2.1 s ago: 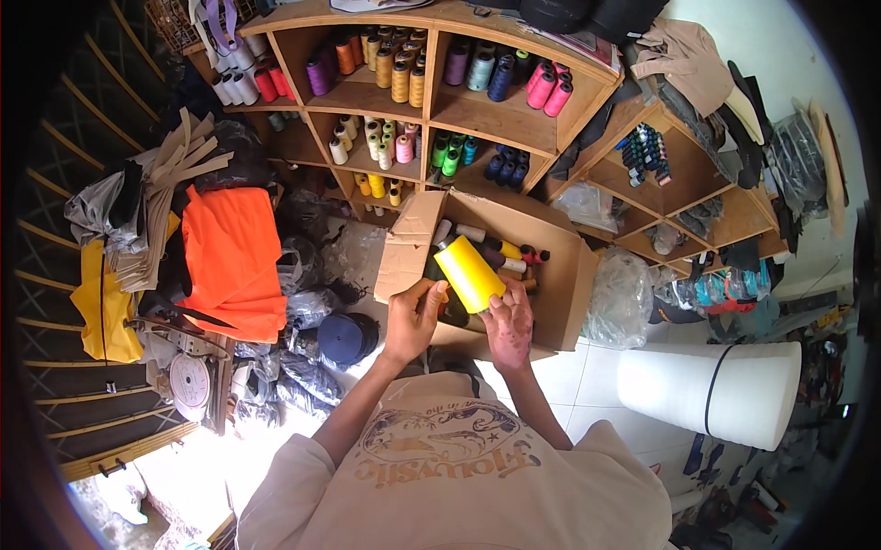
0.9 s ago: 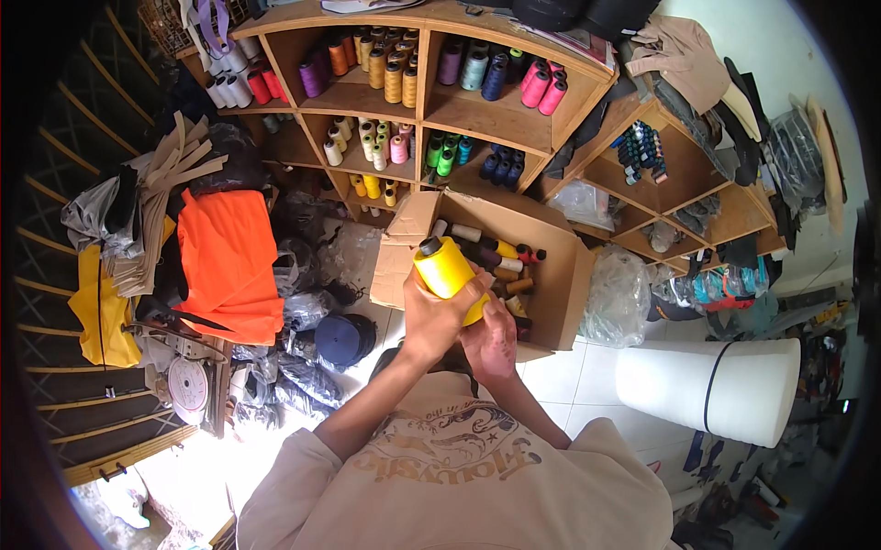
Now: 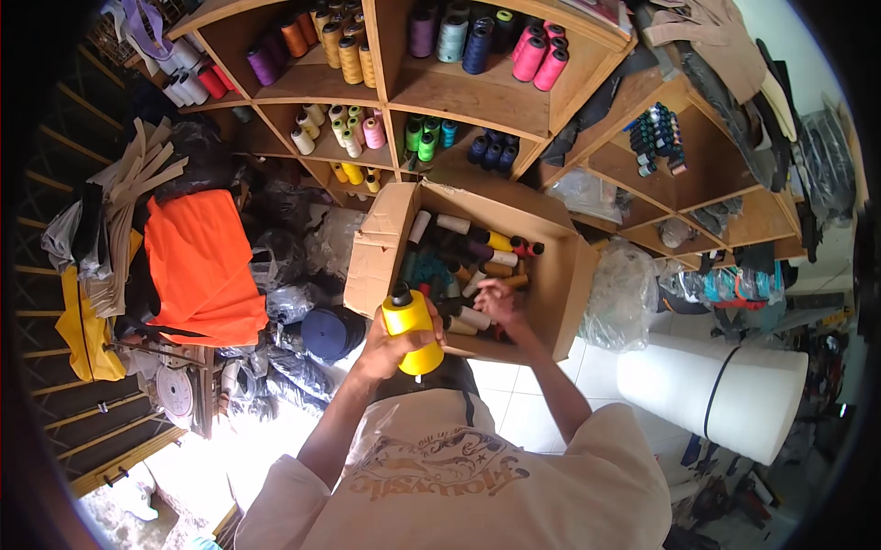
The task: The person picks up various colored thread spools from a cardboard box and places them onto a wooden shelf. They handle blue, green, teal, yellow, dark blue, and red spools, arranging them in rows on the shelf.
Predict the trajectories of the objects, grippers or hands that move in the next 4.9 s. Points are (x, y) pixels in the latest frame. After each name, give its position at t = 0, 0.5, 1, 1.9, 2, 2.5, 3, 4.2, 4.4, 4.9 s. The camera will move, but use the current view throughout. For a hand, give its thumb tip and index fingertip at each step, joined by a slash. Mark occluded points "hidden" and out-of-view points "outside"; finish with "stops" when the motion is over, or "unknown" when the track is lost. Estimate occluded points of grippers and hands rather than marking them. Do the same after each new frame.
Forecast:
yellow thread spool: (412, 330) (412, 315) (421, 318) (377, 312) (373, 318) (348, 346) (319, 355) (319, 286) (316, 248) (352, 209)
yellow thread spool: (498, 242) (489, 242) (501, 242) (426, 290) (421, 299) (388, 342) (361, 364) (361, 286) (350, 260) (350, 235)
left hand: (431, 341)/(433, 312) (409, 306)/(426, 301) (414, 300)/(435, 299) (412, 308)/(406, 267) (408, 319)/(401, 274) (396, 348)/(378, 314) (357, 358)/(360, 318) (328, 284)/(330, 264) (327, 250)/(320, 229) (360, 213)/(348, 197)
right hand: (491, 292)/(481, 285) (481, 251)/(479, 244) (506, 246)/(522, 237) (483, 297)/(450, 294) (479, 307)/(442, 307) (403, 367)/(415, 315) (393, 373)/(374, 337) (367, 302)/(371, 263) (356, 280)/(361, 246) (356, 259)/(369, 229)

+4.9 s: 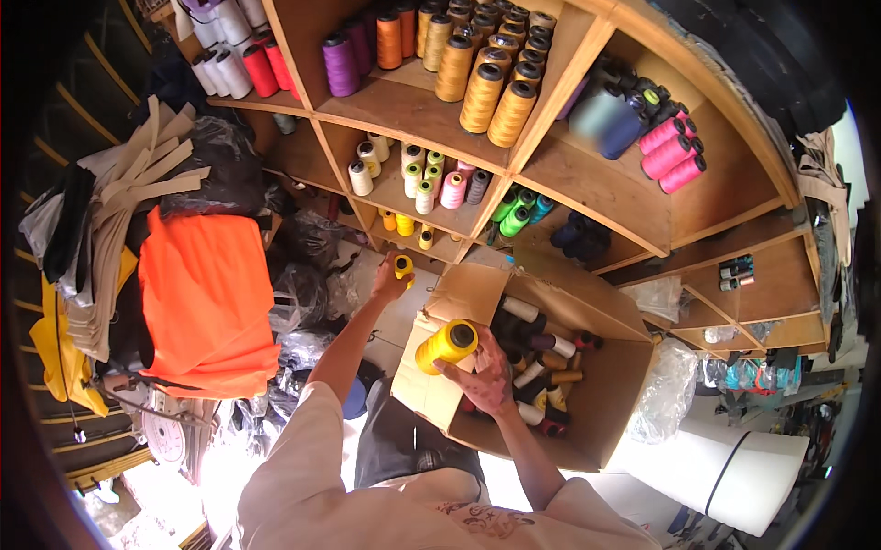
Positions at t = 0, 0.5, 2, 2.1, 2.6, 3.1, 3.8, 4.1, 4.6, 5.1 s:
yellow thread spool: (403, 269) (408, 246) (419, 236) (421, 236) stops
yellow thread spool: (446, 346) (443, 325) (447, 330) (448, 329) (444, 322) (442, 300) (407, 223) (404, 223) (406, 223) (420, 224)
left hand: (412, 276)/(401, 254) (415, 254)/(402, 238) (425, 241)/(411, 229) (427, 240)/(415, 229) (429, 239)/(416, 230) (442, 340)/(451, 304) (425, 227)/(415, 217) stops
right hand: (438, 366)/(456, 328) (439, 369)/(453, 332) (445, 378)/(461, 340) (446, 378)/(461, 339) (445, 369)/(461, 330) (440, 348)/(459, 314) (459, 350)/(471, 328) (463, 355)/(475, 333) (467, 356)/(479, 335) (473, 364)/(486, 343)

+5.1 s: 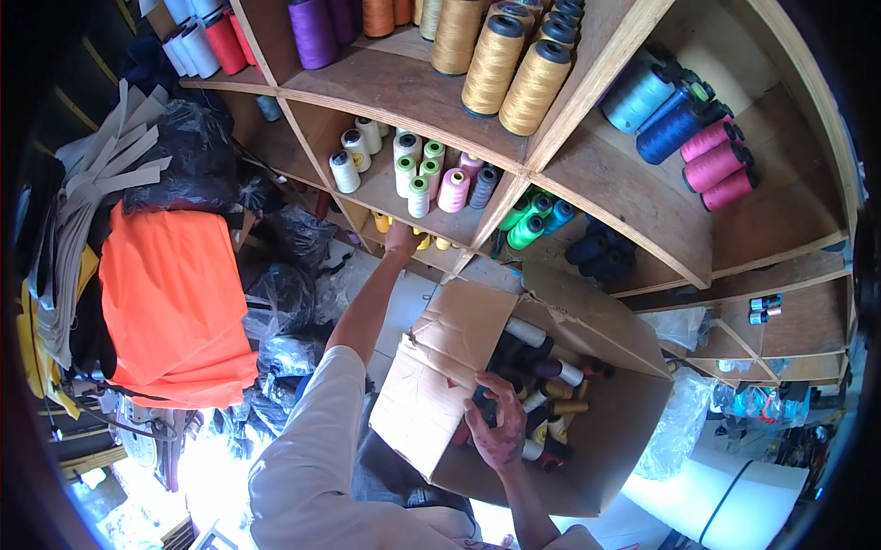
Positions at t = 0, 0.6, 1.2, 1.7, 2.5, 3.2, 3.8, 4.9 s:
dark blue thread spool: hidden hidden hidden (522, 357) (541, 379) (586, 512) (594, 525) (497, 461)
left hand: (423, 234)/(414, 218) (388, 386)/(384, 380) (428, 472)/(432, 459) (405, 500)/(395, 474) (414, 485)/(402, 471) (627, 505)/(615, 475) (556, 399)/(548, 348) (490, 453)/(512, 436)
right hand: (465, 405)/(482, 381) (482, 455)/(486, 446) (488, 454)/(493, 446) (523, 362)/(522, 361) (544, 394)/(540, 392) (574, 548)/(598, 506) (590, 545)/(635, 517) (529, 360)/(530, 348)

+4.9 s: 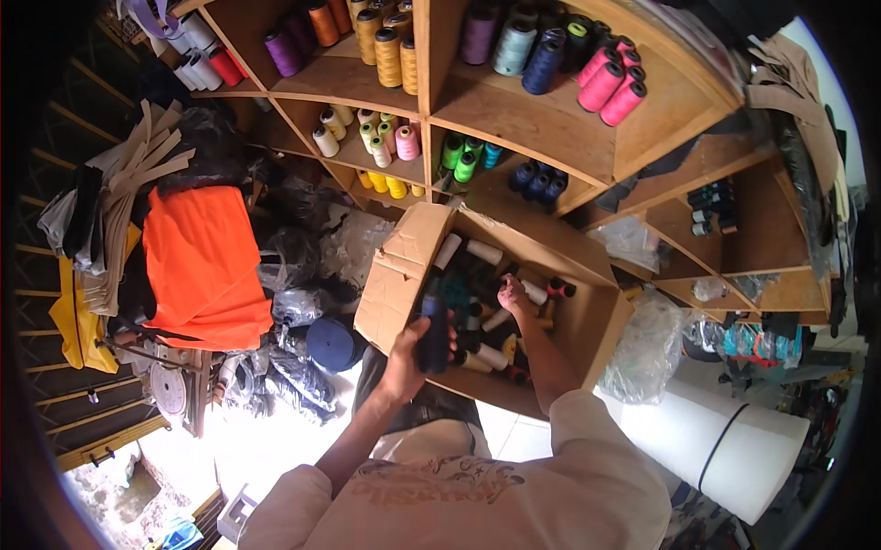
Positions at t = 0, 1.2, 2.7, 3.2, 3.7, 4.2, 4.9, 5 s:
dark blue thread spool: (434, 333) (428, 329) (420, 309) (437, 313) (446, 322) (479, 309) (496, 156) hidden
dark blue thread spool: (508, 276) (514, 345) (514, 330) (501, 336) (499, 335) (522, 335) (520, 335) (514, 340)
left hand: (423, 320)/(448, 315) (488, 370)/(465, 316) (465, 311)/(459, 283) (509, 344)/(477, 309) (502, 354)/(497, 313) (510, 317)/(503, 297) (510, 179)/(510, 158) (515, 166)/(513, 151)
right hand: (502, 287)/(503, 277) (542, 399)/(503, 364) (524, 379)/(526, 341) (497, 375)/(528, 343) (485, 372)/(467, 361) (517, 358)/(523, 324) (513, 352)/(528, 322) (509, 357)/(522, 330)

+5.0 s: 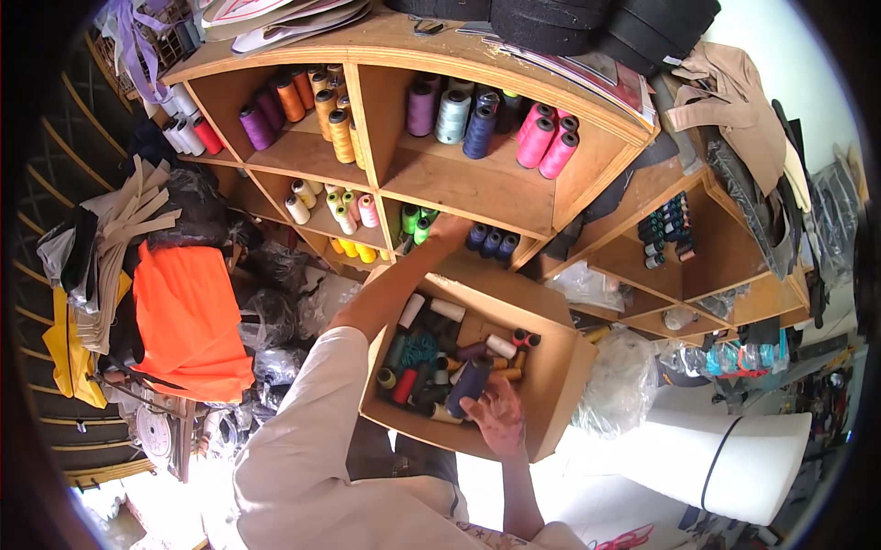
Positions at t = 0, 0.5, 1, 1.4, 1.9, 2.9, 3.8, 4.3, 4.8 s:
left hand: (473, 227)/(472, 213) (486, 209)/(483, 203) (485, 208)/(481, 202) (490, 207)/(486, 200) (484, 235)/(482, 224) (477, 213)/(469, 199) (491, 214)/(488, 203) (483, 287)/(483, 277) (450, 431)/(452, 420)
right hand: (464, 404)/(476, 379) (464, 413)/(477, 389) (466, 412)/(481, 387) (471, 414)/(487, 390) (471, 398)/(486, 376) (504, 397)/(505, 383) (495, 414)/(503, 405) (500, 404)/(505, 395) (520, 352)/(523, 342)

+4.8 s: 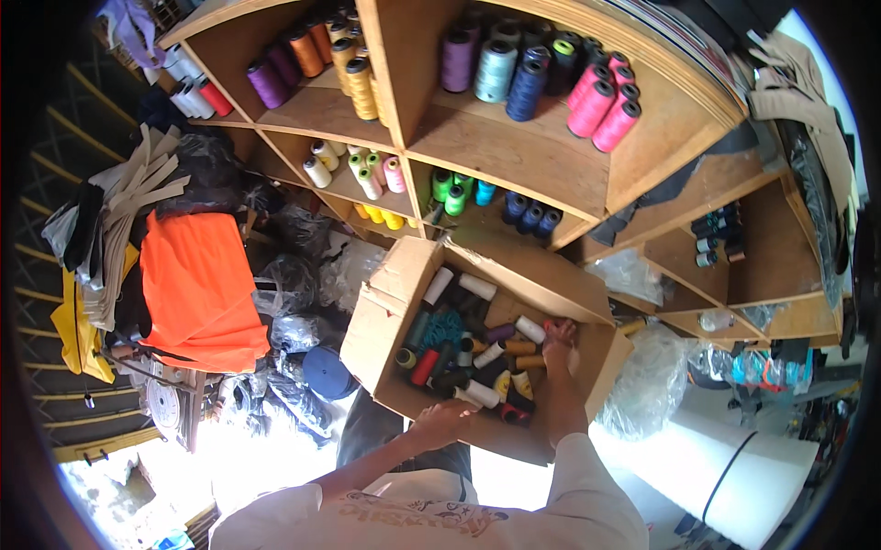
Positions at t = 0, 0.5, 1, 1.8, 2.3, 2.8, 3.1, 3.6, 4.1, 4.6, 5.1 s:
red thread spool: (553, 330) (481, 356) (317, 526) (359, 472) (386, 476) (387, 445) (385, 411) (392, 403) (331, 370) (250, 402) (224, 378)
red thread spool: (565, 327) (565, 327) (565, 327) (565, 327) (565, 327) (565, 327) (565, 327) (566, 332) (446, 349) (411, 356) (448, 334)
left hand: (468, 421)/(472, 409) (456, 399)/(458, 374) (259, 397)/(398, 321) (443, 321)/(436, 340) (388, 279)/(387, 279) (414, 356)/(444, 339) (391, 358)/(426, 352) (418, 372)/(437, 367) (428, 334)/(412, 320) (405, 371)/(358, 339) (373, 388)/(338, 345)
right hand: (550, 334)/(554, 323) (520, 358)/(517, 353) (464, 426)/(425, 419) (459, 428)/(437, 403) (450, 404)/(473, 403) (447, 407)/(460, 387) (537, 346)/(545, 338) (550, 342)/(556, 332) (476, 415)/(473, 377) (388, 379)/(416, 340) (488, 357)/(474, 351)

